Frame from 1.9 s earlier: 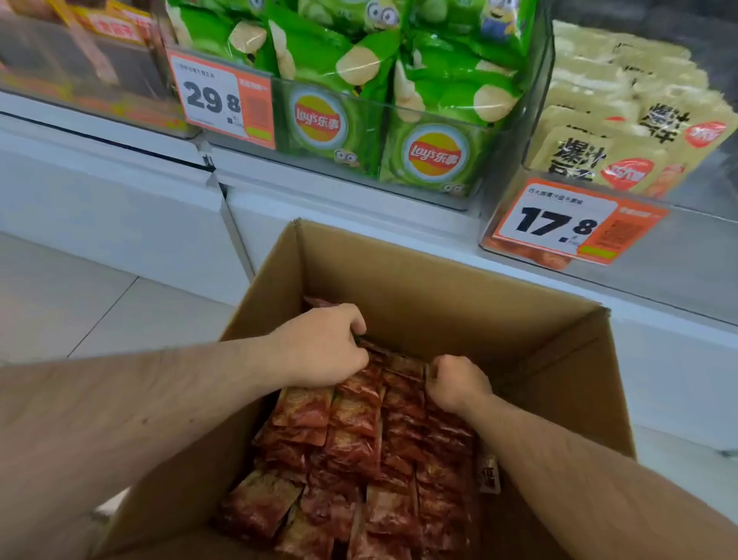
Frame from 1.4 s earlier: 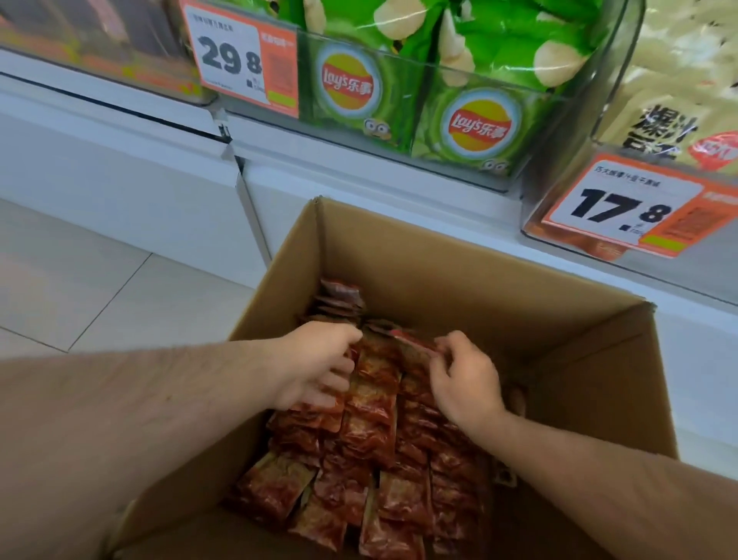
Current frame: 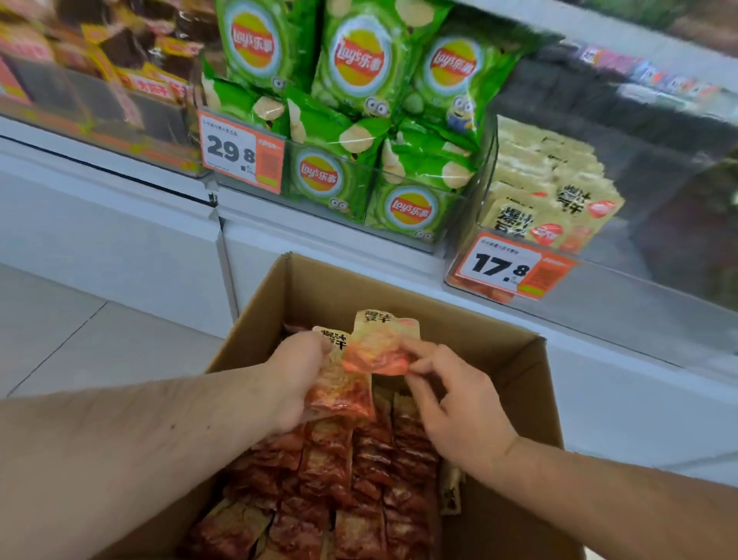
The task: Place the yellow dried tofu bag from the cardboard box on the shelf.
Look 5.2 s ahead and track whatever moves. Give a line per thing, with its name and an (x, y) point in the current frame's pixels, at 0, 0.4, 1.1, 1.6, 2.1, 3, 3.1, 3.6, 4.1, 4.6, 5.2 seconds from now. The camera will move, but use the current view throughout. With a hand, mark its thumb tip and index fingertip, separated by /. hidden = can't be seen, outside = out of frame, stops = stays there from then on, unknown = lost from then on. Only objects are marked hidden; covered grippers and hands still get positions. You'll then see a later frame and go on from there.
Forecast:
yellow dried tofu bags: (344, 375) (395, 341) (492, 319) (727, 197) (579, 225) (567, 215) (566, 215) (582, 211) stops
yellow dried tofu bags: hidden hidden hidden hidden hidden hidden hidden hidden hidden (310, 329) (305, 383)
left hand: (333, 351)/(350, 361) (405, 343)/(413, 329) (503, 324)/(504, 272) (603, 172)/(557, 129) (559, 195)/(510, 147) (555, 202)/(511, 146) (554, 201)/(511, 147) (503, 218)/(495, 156) (315, 339)/(313, 315) (306, 354)/(306, 355) (300, 397)/(306, 375)
right hand: (406, 375)/(406, 374) (449, 405)/(420, 390) (507, 318)/(495, 308) (725, 212)/outside (576, 239)/(582, 230) (551, 243)/(572, 241) (547, 246)/(565, 242) (585, 216)/(618, 213) (351, 339)/(349, 334) (323, 332)/(322, 336) (325, 355)/(327, 343)

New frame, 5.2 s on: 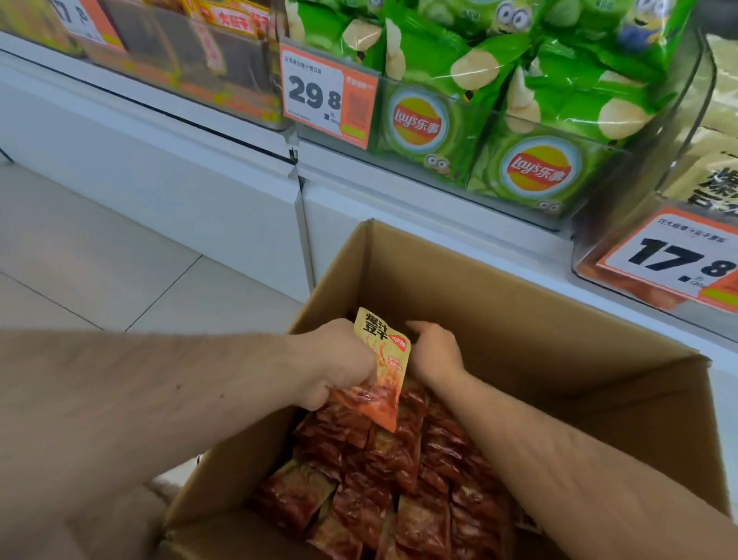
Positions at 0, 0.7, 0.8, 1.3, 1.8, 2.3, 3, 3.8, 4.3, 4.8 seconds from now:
yellow dried tofu bags: (381, 369) (373, 363) (388, 365) (523, 350) outside outside outside outside stops
left hand: (373, 384)/(381, 361) (360, 359)/(363, 354) (372, 347)/(385, 351) (513, 359)/(534, 324) outside outside outside outside (422, 375)/(419, 329) (384, 365)/(374, 350)
right hand: (401, 335)/(404, 321) (455, 336)/(446, 330) (468, 355)/(461, 346) (552, 389)/(578, 330) outside outside outside outside (473, 363)/(468, 360) (381, 322)/(378, 314)

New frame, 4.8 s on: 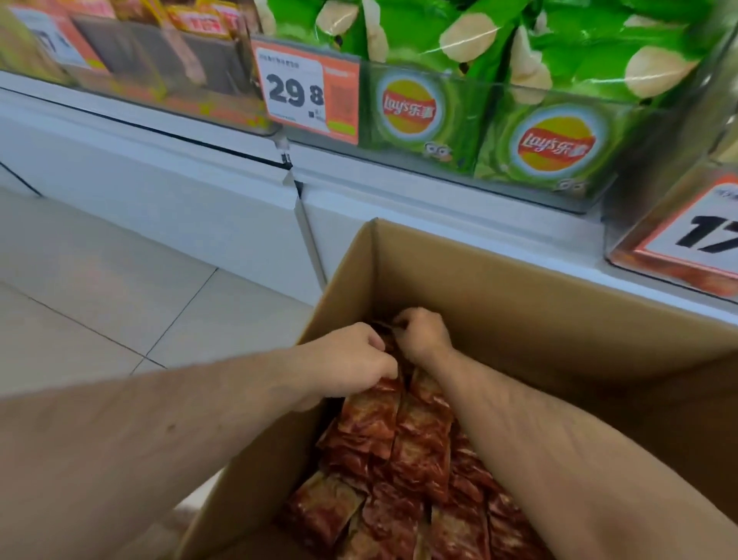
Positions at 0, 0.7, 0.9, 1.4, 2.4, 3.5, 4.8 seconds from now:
yellow dried tofu bags: (386, 327) (373, 360) (372, 372) (375, 369) (693, 433) hidden outside
left hand: (397, 377)/(386, 360) (360, 355)/(375, 343) (367, 367)/(368, 335) (368, 363)/(372, 349) (647, 417)/(664, 328) outside outside
right hand: (397, 324)/(394, 315) (445, 360)/(431, 341) (415, 342)/(407, 331) (440, 343)/(431, 315) (671, 419)/(674, 381) unknown

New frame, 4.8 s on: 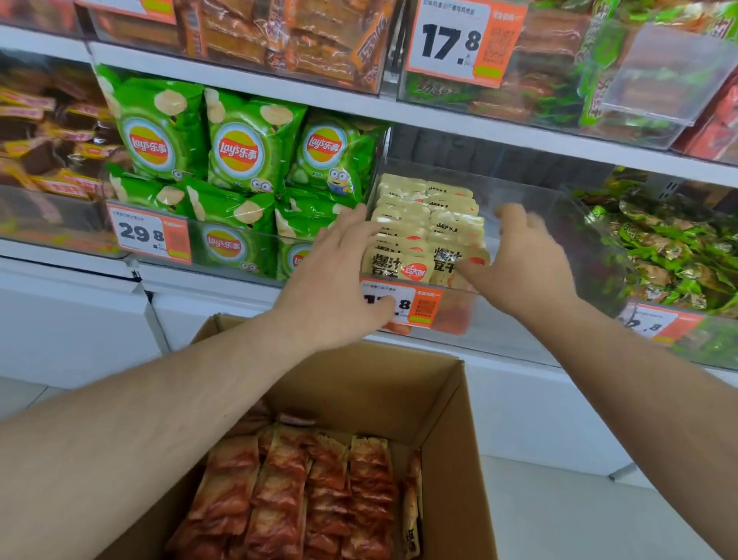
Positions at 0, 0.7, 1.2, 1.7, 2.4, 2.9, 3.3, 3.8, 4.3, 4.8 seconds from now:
yellow dried tofu bags: hidden hidden (291, 420) (266, 416) (220, 466) (227, 435) (265, 380) (333, 355) (488, 228) (487, 247)
left hand: (392, 302)/(381, 220) (250, 415)/(253, 392) (240, 423)/(238, 427) (231, 409)/(227, 444) (209, 463)/(211, 462) (210, 430)/(216, 424) (277, 379)/(288, 380) (330, 387)/(331, 323) (400, 294)/(396, 240) (386, 303)/(386, 253)
right hand: (462, 263)/(494, 222) (309, 426)/(320, 416) (316, 424)/(312, 426) (287, 420)/(280, 418) (235, 419)/(244, 412) (277, 449)/(269, 406) (300, 483)/(281, 443) (330, 356)/(342, 338) (496, 241)/(525, 215) (489, 251)/(507, 235)

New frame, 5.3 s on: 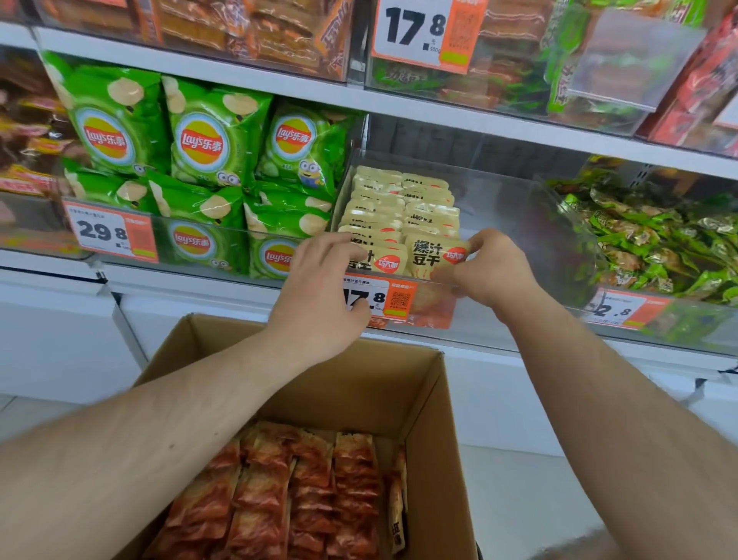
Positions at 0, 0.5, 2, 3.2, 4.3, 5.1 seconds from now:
yellow dried tofu bags: hidden hidden (224, 394) (169, 428) (262, 366) (463, 239)
left hand: (360, 297)/(362, 248) (338, 308)/(345, 259) (199, 381)/(193, 425) (181, 417)/(174, 396) (266, 374)/(274, 336) (404, 275)/(389, 217)
right hand: (428, 275)/(456, 256) (448, 262)/(486, 232) (249, 404)/(246, 400) (234, 426)/(231, 433) (295, 360)/(317, 302) (477, 248)/(499, 225)

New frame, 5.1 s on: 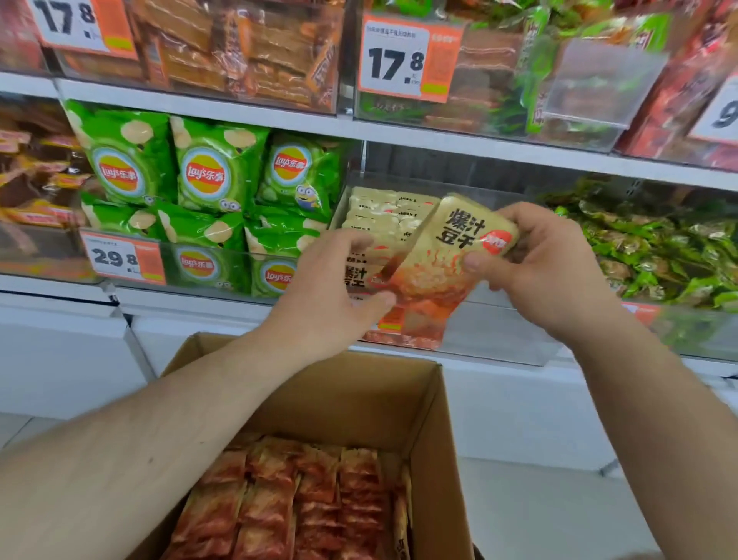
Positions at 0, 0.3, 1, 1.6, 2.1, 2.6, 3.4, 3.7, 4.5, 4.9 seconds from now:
yellow dried tofu bags: (444, 256) (461, 266) (432, 282) (424, 296) stops
left hand: (391, 292)/(375, 237) (359, 302)/(343, 243) (360, 304)/(346, 247) (363, 306)/(350, 253) (431, 224)/(424, 206) (439, 246)/(418, 220) (438, 250)/(416, 222) (439, 251)/(415, 223) (438, 246)/(416, 221) (439, 239)/(417, 220)
right hand: (459, 264)/(476, 243) (474, 270)/(492, 252) (446, 272)/(443, 238) (443, 289)/(434, 267) (492, 206)/(490, 242) (449, 215)/(412, 250) (434, 181)/(412, 225) (435, 187)/(415, 224) (446, 192)/(408, 247) (453, 219)/(415, 266)

